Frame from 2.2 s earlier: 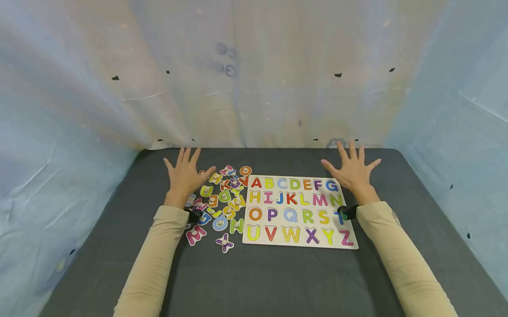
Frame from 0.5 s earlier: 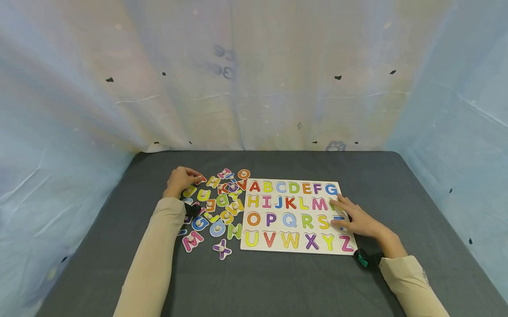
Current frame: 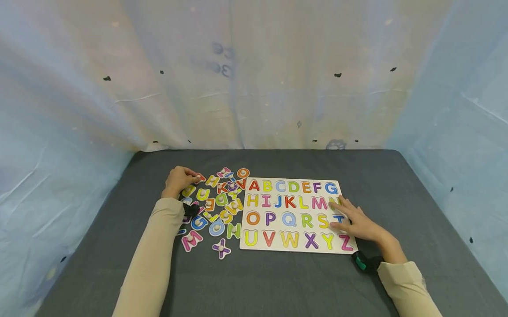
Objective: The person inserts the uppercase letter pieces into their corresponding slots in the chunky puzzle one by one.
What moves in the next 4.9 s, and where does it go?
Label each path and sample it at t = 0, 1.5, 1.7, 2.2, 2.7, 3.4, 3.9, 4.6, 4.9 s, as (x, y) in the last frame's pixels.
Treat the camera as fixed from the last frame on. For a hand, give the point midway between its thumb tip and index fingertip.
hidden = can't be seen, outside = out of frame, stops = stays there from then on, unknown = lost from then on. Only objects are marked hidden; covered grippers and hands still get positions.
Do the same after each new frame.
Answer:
red letter A piece: (199, 178) (248, 184) (253, 184) stops
left hand: (193, 178) (244, 186) (248, 186) (250, 185) (250, 185) (219, 177) (196, 181) (182, 188) (182, 191)

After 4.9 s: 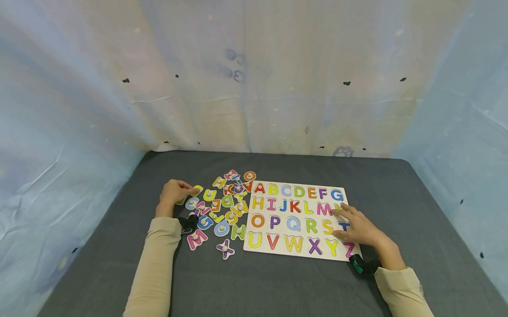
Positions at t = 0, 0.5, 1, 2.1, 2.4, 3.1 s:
yellow letter B piece: (196, 190) (197, 189) (199, 185) (243, 183) (255, 186) (272, 190)
left hand: (190, 191) (190, 189) (192, 185) (238, 183) (250, 186) (267, 189)

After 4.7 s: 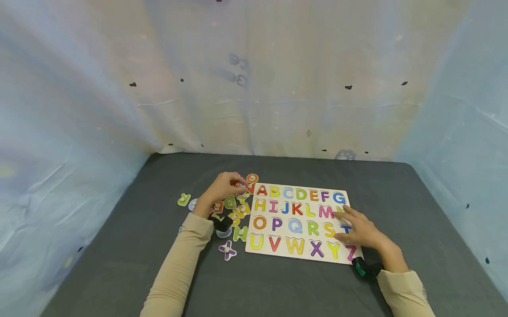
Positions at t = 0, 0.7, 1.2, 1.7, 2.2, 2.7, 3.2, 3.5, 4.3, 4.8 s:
pale blue letter C piece: (193, 204) (193, 204) (195, 204) (195, 204) (195, 205) (195, 205) (195, 199) (201, 194) (229, 190) (254, 189)
left hand: (244, 189) (198, 199) (190, 202) (190, 203) (189, 203) (190, 205) (190, 199) (195, 195) (225, 191) (249, 189)

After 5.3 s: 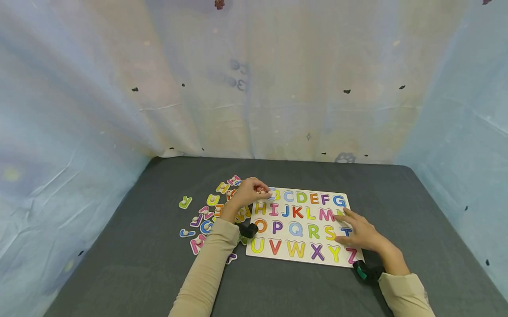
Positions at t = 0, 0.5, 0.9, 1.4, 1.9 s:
pale blue letter C piece: (271, 195) (285, 196) (288, 197) stops
left hand: (267, 195) (279, 196) (285, 194) stops

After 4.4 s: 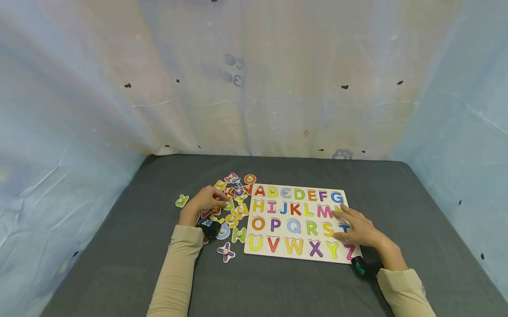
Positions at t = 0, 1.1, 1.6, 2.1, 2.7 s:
green letter D piece: (229, 204) (230, 205) (230, 204) (233, 198) (249, 191)
left hand: (225, 203) (226, 206) (225, 205) (230, 198) (246, 192)

